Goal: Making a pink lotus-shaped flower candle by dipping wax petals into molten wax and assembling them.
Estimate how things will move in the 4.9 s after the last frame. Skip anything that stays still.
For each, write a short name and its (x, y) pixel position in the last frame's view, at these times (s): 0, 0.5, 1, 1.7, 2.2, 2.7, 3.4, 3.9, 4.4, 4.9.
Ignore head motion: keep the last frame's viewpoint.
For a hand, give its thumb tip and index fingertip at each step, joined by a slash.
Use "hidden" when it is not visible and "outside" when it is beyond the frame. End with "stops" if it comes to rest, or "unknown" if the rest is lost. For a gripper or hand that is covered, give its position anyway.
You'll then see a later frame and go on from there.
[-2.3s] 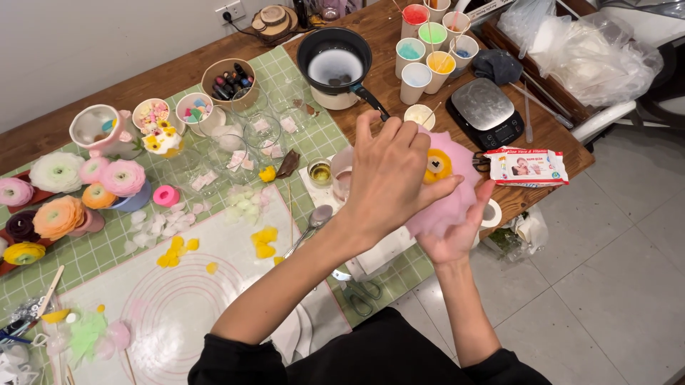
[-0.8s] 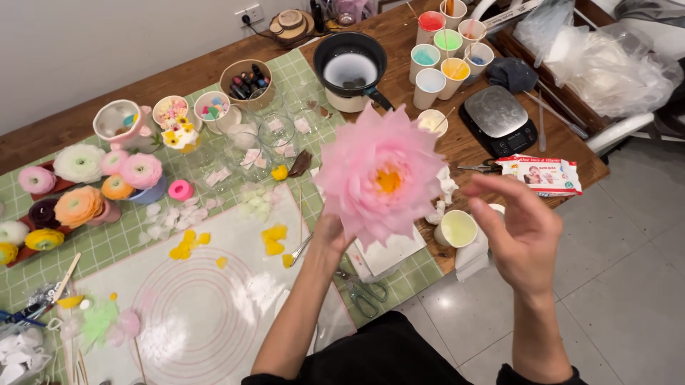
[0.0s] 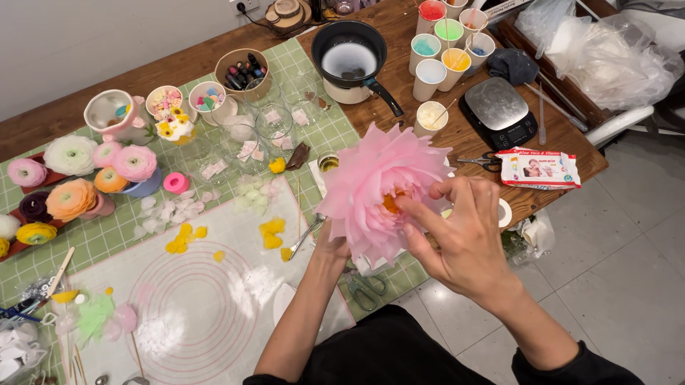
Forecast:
pink lotus flower candle: (383, 195) (383, 189) (365, 188) (378, 197) (391, 187) (401, 186) (423, 204) (422, 208) (372, 214) (327, 222)
left hand: (345, 194)/(373, 186) (343, 192)/(372, 184) (330, 192)/(360, 181) (336, 208)/(355, 196) (357, 194)/(371, 179) (360, 183)/(374, 160) (435, 209)/(416, 167) (419, 218)/(424, 185) (236, 224)/(227, 211) (144, 342)/(139, 343)
right hand: (407, 229)/(402, 203) (525, 194)/(498, 171) (478, 172)/(486, 151) (464, 190)/(499, 157) (445, 222)/(455, 204) (436, 204)/(436, 192) (476, 194)/(418, 184) (464, 201)/(425, 192) (409, 209)/(373, 182) (359, 227)/(329, 193)

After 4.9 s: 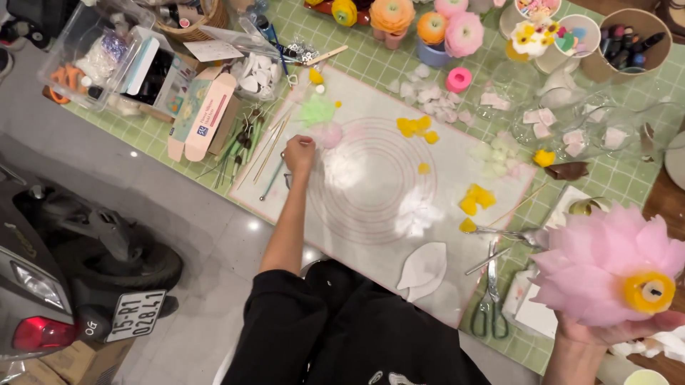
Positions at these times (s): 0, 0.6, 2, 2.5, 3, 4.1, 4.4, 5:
pink lotus flower candle: (610, 267) (614, 274) outside outside outside outside outside outside
pale pink wax petal: (330, 135) (333, 135) outside outside outside outside outside outside
left hand: (313, 143)/(310, 140) (327, 143)/(326, 133) outside (674, 128)/outside outside outside outside outside
right hand: (669, 325)/(641, 246) (684, 329)/(651, 245) outside outside outside outside outside outside

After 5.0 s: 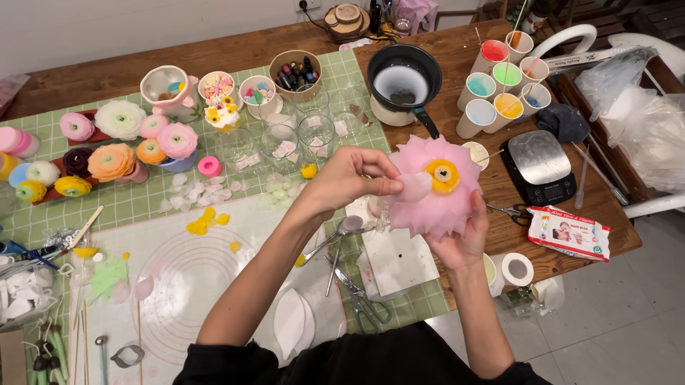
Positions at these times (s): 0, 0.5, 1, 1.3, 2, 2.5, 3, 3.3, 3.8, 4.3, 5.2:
pink lotus flower candle: (433, 187) (434, 188) (430, 191) (429, 192) (426, 193) (426, 193) (425, 195) (424, 198) (423, 197) (426, 198) (422, 214)
left hand: (398, 188)/(397, 183) (394, 179)/(400, 162) (400, 192)/(414, 177) (404, 196)/(415, 180) (402, 196)/(414, 183) (402, 194)/(413, 182) (413, 203)/(406, 185) (412, 208)/(401, 191) (411, 201)/(400, 190) (418, 200)/(395, 187) (418, 220)/(421, 210)
right hand: (478, 192)/(440, 168) (480, 191)/(442, 166) (478, 191)/(440, 167) (477, 192)/(439, 168) (475, 193)/(436, 171) (474, 193)/(435, 172) (472, 194)/(433, 174) (468, 194)/(431, 174) (469, 193)/(429, 175) (471, 196)/(431, 176) (463, 204)/(428, 189)

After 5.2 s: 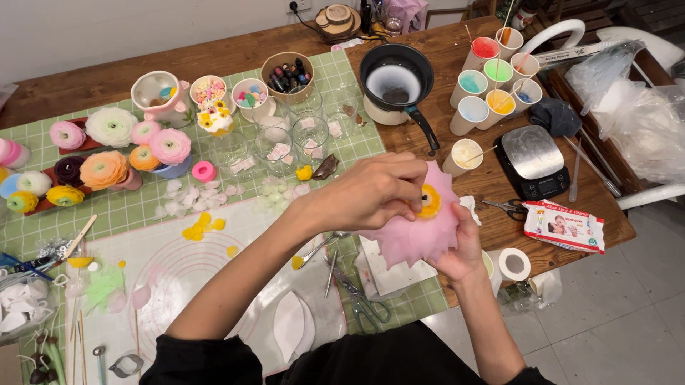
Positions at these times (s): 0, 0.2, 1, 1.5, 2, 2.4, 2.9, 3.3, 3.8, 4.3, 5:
pink lotus flower candle: (415, 214) (413, 214) (422, 204) (427, 202) (424, 212) (424, 214) (421, 215) (424, 216) (420, 214) (423, 206) (418, 223)
left hand: (411, 220)/(414, 210) (408, 230)/(412, 208) (405, 230)/(413, 191) (405, 219)/(419, 193) (416, 220)/(422, 207) (417, 213)/(418, 208) (409, 215)/(420, 203) (413, 214)/(423, 211) (419, 212)/(409, 197) (426, 214)/(425, 201) (416, 228)/(419, 219)
right hand: (455, 203)/(421, 188) (451, 202)/(418, 189) (466, 196)/(428, 181) (471, 196)/(431, 179) (463, 203)/(424, 187) (462, 208)/(424, 191) (463, 204)/(423, 189) (465, 206)/(426, 191) (454, 203)/(419, 191) (460, 201)/(424, 187) (463, 204)/(425, 188)

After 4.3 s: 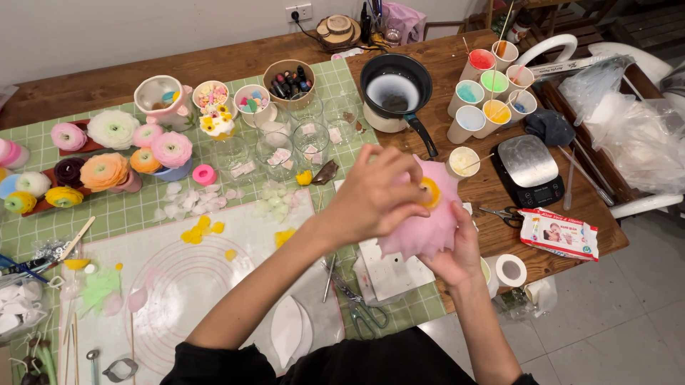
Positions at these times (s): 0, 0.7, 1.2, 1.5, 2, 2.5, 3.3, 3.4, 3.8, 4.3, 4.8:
pink lotus flower candle: (420, 210) (415, 226) (411, 230) (406, 225) (413, 214) (415, 217) (416, 242) (415, 235) (407, 214) (419, 216) (421, 215)
left hand: (423, 216)/(422, 203) (413, 229)/(416, 220) (406, 231)/(411, 222) (399, 234)/(405, 224) (397, 236)/(398, 208) (406, 234)/(397, 217) (408, 263)/(436, 216) (412, 251)/(426, 200) (409, 198)/(391, 155) (428, 206)/(415, 170) (400, 199)/(401, 183)
right hand: (456, 205)/(421, 191) (459, 208)/(422, 192) (452, 210)/(415, 196) (447, 209)/(410, 197) (455, 210)/(421, 195) (452, 212)/(421, 201) (474, 190)/(410, 200) (482, 186)/(413, 195) (473, 177)/(402, 186) (467, 184)/(413, 187) (470, 204)/(426, 188)

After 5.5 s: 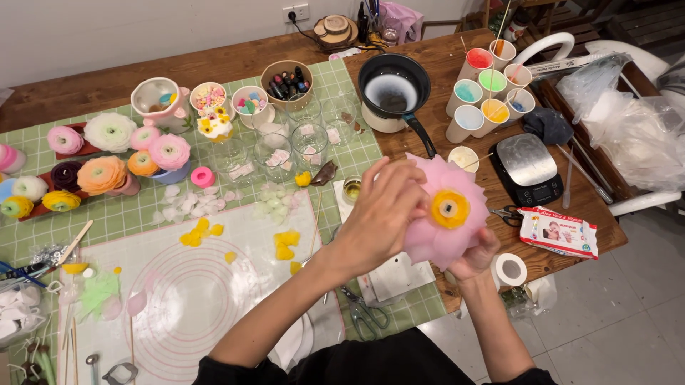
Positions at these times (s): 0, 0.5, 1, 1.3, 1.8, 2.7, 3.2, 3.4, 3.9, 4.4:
pink lotus flower candle: (443, 212) (437, 212) (356, 240) (359, 229) (406, 222) (478, 185) (467, 184) (465, 187) (455, 161) (452, 163)
pale pink wax petal: (136, 303) (136, 303) (136, 303) (127, 319) (150, 274) (380, 92) (382, 97) (382, 97) (385, 86) (451, 102)
left hand: (422, 211)/(421, 202) (345, 240)/(349, 223) (146, 310)/(144, 305) (159, 314)/(140, 308) (148, 278)/(145, 267) (371, 93)/(374, 89) (377, 110)/(376, 104) (374, 109)/(375, 104) (377, 96)/(380, 96) (418, 135)/(430, 121)
right hand: (482, 231)/(453, 193) (489, 224)/(447, 181) (389, 237)/(359, 210) (393, 227)/(372, 203) (455, 221)/(421, 201) (528, 191)/(498, 172) (515, 188)/(487, 172) (512, 192)/(485, 177) (505, 164)/(471, 150) (508, 165)/(468, 146)

